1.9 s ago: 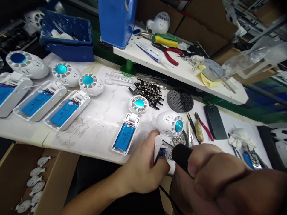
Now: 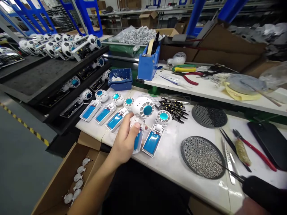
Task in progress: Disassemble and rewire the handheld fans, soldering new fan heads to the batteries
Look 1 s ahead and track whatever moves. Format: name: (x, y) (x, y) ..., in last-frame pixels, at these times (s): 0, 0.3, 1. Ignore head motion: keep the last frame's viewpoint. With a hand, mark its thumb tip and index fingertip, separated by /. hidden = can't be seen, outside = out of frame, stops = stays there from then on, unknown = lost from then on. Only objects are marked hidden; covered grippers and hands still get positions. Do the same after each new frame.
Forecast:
white handheld fan with blue battery: (157, 133) (157, 133) (166, 130)
left hand: (139, 123)/(139, 115) (140, 118)/(139, 111) (164, 139)/(163, 124)

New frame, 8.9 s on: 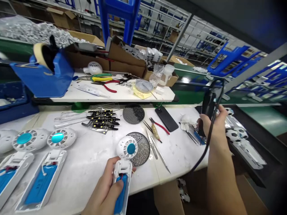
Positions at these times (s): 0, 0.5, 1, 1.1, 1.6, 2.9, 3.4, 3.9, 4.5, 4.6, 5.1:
white handheld fan with blue battery: (124, 169) (122, 154) (100, 161) (99, 172) (96, 181) (99, 180) (96, 185) (95, 186) (95, 185) (95, 188) (99, 186)
left hand: (121, 174)/(122, 160) (118, 160)/(120, 148) (96, 176)/(89, 157) (98, 182)/(89, 159) (100, 185)/(88, 165) (87, 167)/(90, 169) (85, 172)/(90, 176) (88, 170)/(90, 176) (89, 167)/(95, 169) (87, 159)/(96, 154) (95, 117)/(101, 113)

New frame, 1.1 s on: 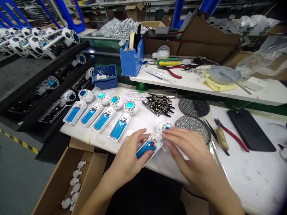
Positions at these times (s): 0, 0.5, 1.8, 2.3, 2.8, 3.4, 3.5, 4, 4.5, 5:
white handheld fan with blue battery: (155, 142) (151, 147) (154, 148) (152, 150) (151, 150) (151, 150) (151, 151) (154, 152) stops
small black circuit board: hidden hidden hidden hidden hidden hidden hidden hidden (149, 96) (156, 117)
left hand: (151, 150)/(147, 130) (151, 153)/(146, 133) (147, 134)/(148, 137) (147, 136)/(147, 141) (148, 137)/(147, 142) (149, 135)/(152, 138) (150, 128)/(155, 128) (154, 99)/(159, 97) (148, 93)/(155, 95) (144, 116)/(160, 105)
right hand: (173, 147)/(165, 140) (157, 145)/(151, 144) (154, 140)/(152, 128) (151, 140)/(151, 140) (151, 140)/(150, 140) (154, 137)/(152, 141) (155, 137)/(153, 141) (156, 139)/(155, 143) stops

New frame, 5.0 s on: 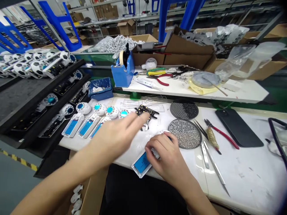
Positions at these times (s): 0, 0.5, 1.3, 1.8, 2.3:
white handheld fan with blue battery: (147, 158) (153, 152) (150, 160) (149, 160) (148, 157)
small black circuit board: (144, 124) (143, 160) (139, 147) (141, 146) (138, 146)
left hand: (134, 124)/(147, 113) (150, 169)/(148, 148) (144, 146)/(147, 149) (143, 146)/(146, 151) (141, 149)/(148, 146)

